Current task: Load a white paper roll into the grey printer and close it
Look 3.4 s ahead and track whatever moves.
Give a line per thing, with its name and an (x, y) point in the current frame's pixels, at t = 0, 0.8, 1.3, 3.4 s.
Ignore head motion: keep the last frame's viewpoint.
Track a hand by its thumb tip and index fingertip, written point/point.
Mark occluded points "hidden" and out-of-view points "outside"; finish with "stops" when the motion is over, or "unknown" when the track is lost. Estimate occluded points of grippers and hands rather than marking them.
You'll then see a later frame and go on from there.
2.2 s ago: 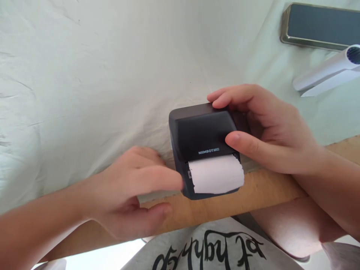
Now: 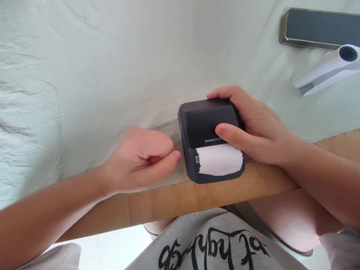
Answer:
left hand: (171, 148)/(140, 162) (169, 137)/(150, 155) (168, 143)/(164, 154) (166, 148)/(167, 151)

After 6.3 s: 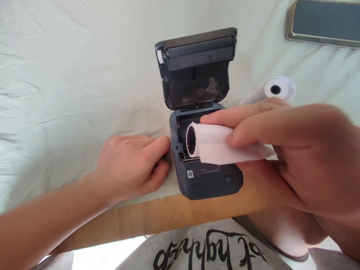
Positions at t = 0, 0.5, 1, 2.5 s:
white paper roll with wide core: (225, 141) (218, 147) (217, 145) (218, 151)
left hand: (153, 154)/(152, 164) (154, 154)/(156, 160) (157, 152)/(158, 155) (159, 157)/(159, 161)
right hand: (229, 145)/(208, 147) (222, 144)/(219, 163) (222, 148)/(224, 164) (218, 150)/(222, 162)

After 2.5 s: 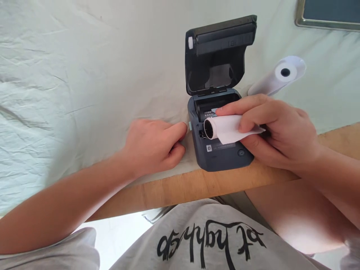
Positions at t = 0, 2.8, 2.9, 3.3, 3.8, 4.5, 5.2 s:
dark grey label printer: (219, 130) (220, 129) (219, 129) (219, 130) (217, 121) (222, 128) (216, 112)
right hand: (230, 128)/(234, 137) (223, 121)/(275, 129) (221, 120)/(274, 129) (233, 112)/(252, 136) (225, 129)/(250, 123) (233, 146)/(250, 137) (228, 115)/(257, 120)

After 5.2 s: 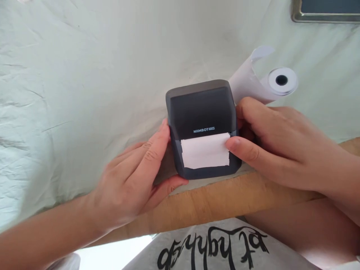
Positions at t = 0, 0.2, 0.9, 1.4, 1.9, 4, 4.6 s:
left hand: (187, 180)/(170, 113) (190, 184)/(169, 106) (130, 133)/(130, 106) (130, 113)/(124, 105) unknown
right hand: (216, 134)/(252, 138) (208, 148)/(250, 137) (217, 135)/(245, 141) (222, 131)/(245, 140) (223, 136)/(251, 142) unknown

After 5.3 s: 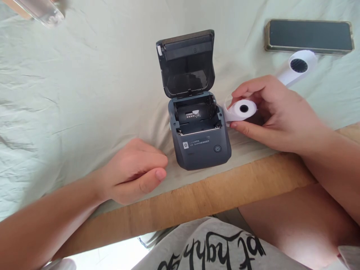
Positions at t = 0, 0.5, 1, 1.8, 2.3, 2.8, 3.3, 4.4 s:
white paper roll with narrow core: (238, 112) (235, 109) (236, 108) (223, 102) (193, 114) (198, 125) (199, 125) hidden
left hand: (169, 165)/(137, 183) (170, 168)/(137, 183) (170, 164)/(138, 183) (168, 165)/(136, 185) (172, 170)/(149, 181) (184, 196)/(201, 148) (179, 187)/(201, 154) (185, 170)/(179, 112)
right hand: (229, 123)/(224, 105) (230, 126)/(221, 107) (230, 122)/(220, 99) (220, 102)/(218, 106) (198, 110)/(207, 122) (210, 129)/(208, 134) (224, 96)/(240, 76) (204, 117)/(194, 99)

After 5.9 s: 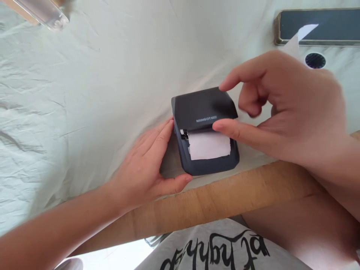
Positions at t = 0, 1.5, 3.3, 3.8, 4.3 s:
white paper roll with narrow core: hidden (286, 78) (246, 99) stops
white paper roll with wide core: (307, 56) hidden (290, 61) (294, 72) (293, 81)
left hand: (190, 178)/(182, 119) (186, 173)/(180, 116) (186, 169)/(176, 118) (186, 170)/(177, 119) (186, 173)/(179, 118)
right hand: (206, 117)/(210, 98) (255, 89)/(248, 87) (263, 85)/(272, 54) (268, 97)/(262, 53) (259, 94)/(272, 59)

